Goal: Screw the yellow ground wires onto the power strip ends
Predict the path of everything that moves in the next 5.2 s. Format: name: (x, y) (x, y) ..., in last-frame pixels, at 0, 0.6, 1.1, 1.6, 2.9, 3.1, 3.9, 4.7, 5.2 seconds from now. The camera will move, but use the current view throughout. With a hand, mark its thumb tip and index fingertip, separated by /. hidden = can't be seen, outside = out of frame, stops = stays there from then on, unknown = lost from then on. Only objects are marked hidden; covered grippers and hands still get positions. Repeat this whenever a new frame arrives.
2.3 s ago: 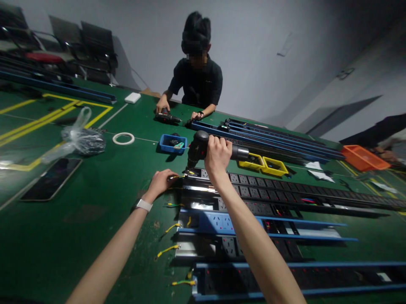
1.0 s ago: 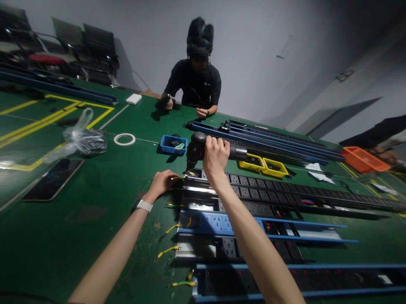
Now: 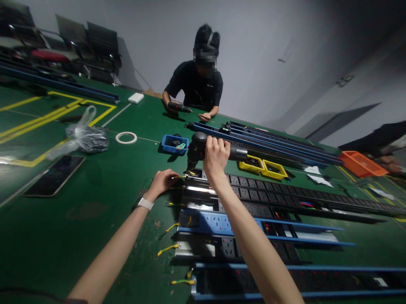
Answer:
black cordless drill: (202, 148) (203, 150) (208, 148) (205, 145) (209, 148) (210, 147) (203, 147) (193, 145) (194, 146)
right hand: (211, 144)/(208, 144) (212, 145)/(210, 144) (217, 146)/(214, 145) (213, 143)/(210, 143) (217, 146)/(214, 145) (217, 147)/(215, 145) (211, 143)/(207, 142) (200, 143)/(196, 142) (201, 143)/(198, 143)

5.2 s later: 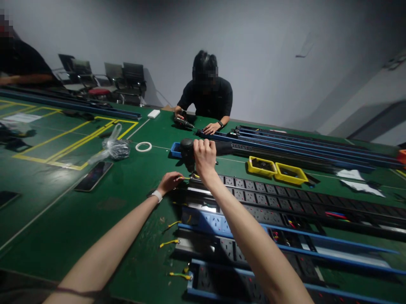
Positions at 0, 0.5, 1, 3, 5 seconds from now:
black cordless drill: (192, 150) (195, 152) (203, 151) hidden (186, 155)
right hand: (198, 147)/(196, 147) (201, 148)/(200, 147) (210, 147)/(208, 147) unknown

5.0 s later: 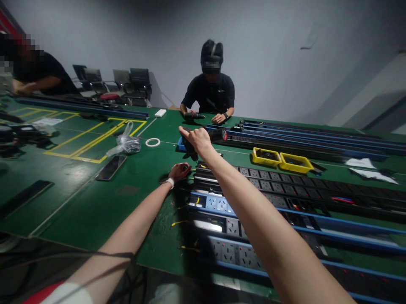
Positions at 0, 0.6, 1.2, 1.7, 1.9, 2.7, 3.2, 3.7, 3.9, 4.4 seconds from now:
right hand: (193, 136)/(180, 127) (199, 136)/(187, 126) (203, 135)/(190, 124) (202, 135)/(191, 124) (203, 136)/(191, 124) (206, 135)/(195, 123) (203, 136)/(192, 123) (205, 134)/(194, 123) (207, 134)/(196, 122) (200, 136)/(187, 126)

